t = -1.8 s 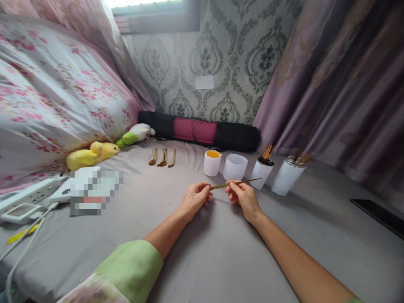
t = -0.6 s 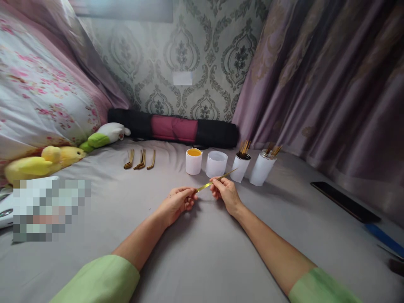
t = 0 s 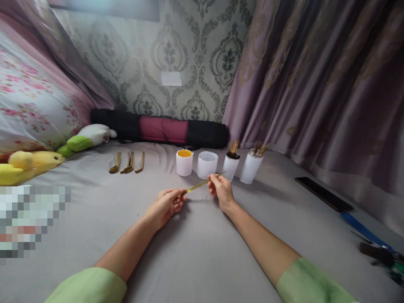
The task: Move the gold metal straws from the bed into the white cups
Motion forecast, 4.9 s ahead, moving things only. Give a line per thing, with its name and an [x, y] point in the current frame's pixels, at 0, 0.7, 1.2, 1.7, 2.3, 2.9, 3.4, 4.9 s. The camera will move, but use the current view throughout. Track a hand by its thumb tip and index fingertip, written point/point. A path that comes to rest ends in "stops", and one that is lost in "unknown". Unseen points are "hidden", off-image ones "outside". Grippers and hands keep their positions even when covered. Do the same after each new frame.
gold metal straw: [206, 181] [202, 183] [203, 184] [202, 184] [217, 173] [251, 148] [259, 140] [239, 150]
left hand: [186, 192]/[187, 191] [184, 192]/[185, 191] [183, 192]/[185, 191] [182, 191]/[182, 190] [177, 190]/[179, 187] [175, 189]/[177, 186] stops
right hand: [211, 174]/[209, 178] [222, 170]/[218, 175] [225, 171]/[221, 176] [223, 172]/[221, 177] [240, 160]/[238, 165] [279, 133]/[274, 137] [286, 119]/[281, 126] [245, 131]/[245, 137]

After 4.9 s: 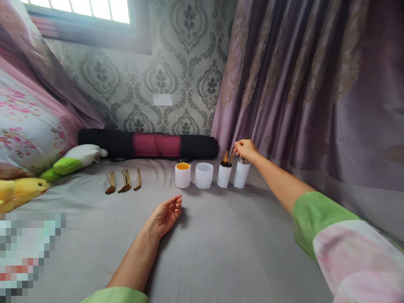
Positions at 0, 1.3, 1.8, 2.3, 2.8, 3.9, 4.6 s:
right hand: [233, 143]/[234, 147] [230, 151]/[231, 156] [230, 151]/[230, 155] [229, 153]/[229, 155] [231, 153]/[231, 154] [245, 146]/[243, 154] [208, 181]/[207, 188]

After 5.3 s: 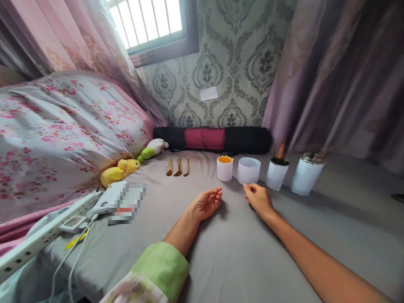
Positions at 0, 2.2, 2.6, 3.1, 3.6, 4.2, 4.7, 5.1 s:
left hand: [219, 192]/[220, 190] [186, 174]/[186, 173] [186, 174]/[187, 173] stops

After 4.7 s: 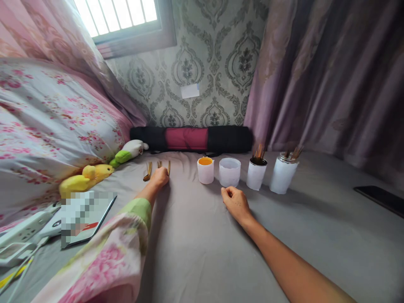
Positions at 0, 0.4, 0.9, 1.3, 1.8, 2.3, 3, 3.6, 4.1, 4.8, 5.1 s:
gold metal straw: hidden hidden hidden [170, 168] [173, 169] [178, 173] [185, 179] [186, 175] [195, 170] [209, 171] [215, 173]
left hand: [167, 177]/[169, 176] [167, 176]/[169, 176] [167, 176]/[169, 175] [172, 171]/[170, 170] [176, 174]/[177, 171] [183, 182]/[183, 177] [194, 185]/[194, 183] [199, 192]/[199, 187] [202, 196]/[205, 190] [203, 199]/[209, 193] [203, 200]/[210, 194]

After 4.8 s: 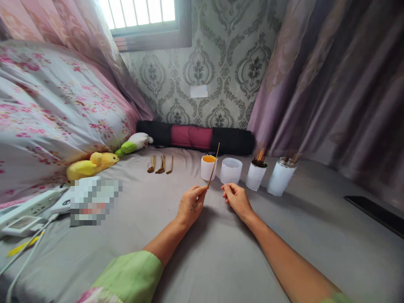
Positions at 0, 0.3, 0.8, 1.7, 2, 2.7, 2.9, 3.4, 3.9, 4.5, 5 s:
gold metal straw: [213, 167] [219, 170] [224, 177] [226, 184] [228, 184] [230, 184] [229, 184] [230, 184] [229, 184] [228, 185] [226, 188]
left hand: [206, 192]/[212, 188] [207, 193]/[213, 188] [206, 195]/[213, 191] [206, 198]/[212, 193] [206, 198]/[211, 195] [206, 194]/[209, 193] [207, 191]/[209, 193] [208, 191]/[212, 195] [212, 197]/[214, 199] stops
right hand: [224, 184]/[221, 189] [224, 184]/[221, 188] [223, 187]/[219, 186] [223, 186]/[218, 185] [223, 185]/[219, 187] [224, 184]/[221, 186] [224, 185]/[221, 187] [224, 185]/[221, 187] [223, 186]/[221, 189] [230, 182]/[226, 184] [247, 171]/[243, 175]

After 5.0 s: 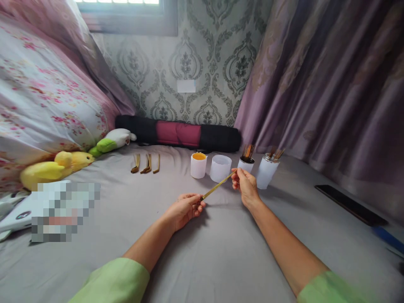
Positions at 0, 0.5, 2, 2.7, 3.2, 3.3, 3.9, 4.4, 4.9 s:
gold metal straw: [218, 185] [222, 184] [256, 147] [250, 156] [250, 157] hidden hidden hidden hidden
left hand: [203, 196]/[204, 197] [201, 194]/[203, 196] [195, 193]/[197, 191] stops
right hand: [237, 168]/[233, 171] [243, 166]/[241, 171] [267, 130]/[263, 134] [258, 143]/[256, 146] [255, 145]/[255, 151] [255, 147]/[255, 151] [257, 146]/[255, 150] [243, 153]/[240, 158] [220, 178]/[218, 186]

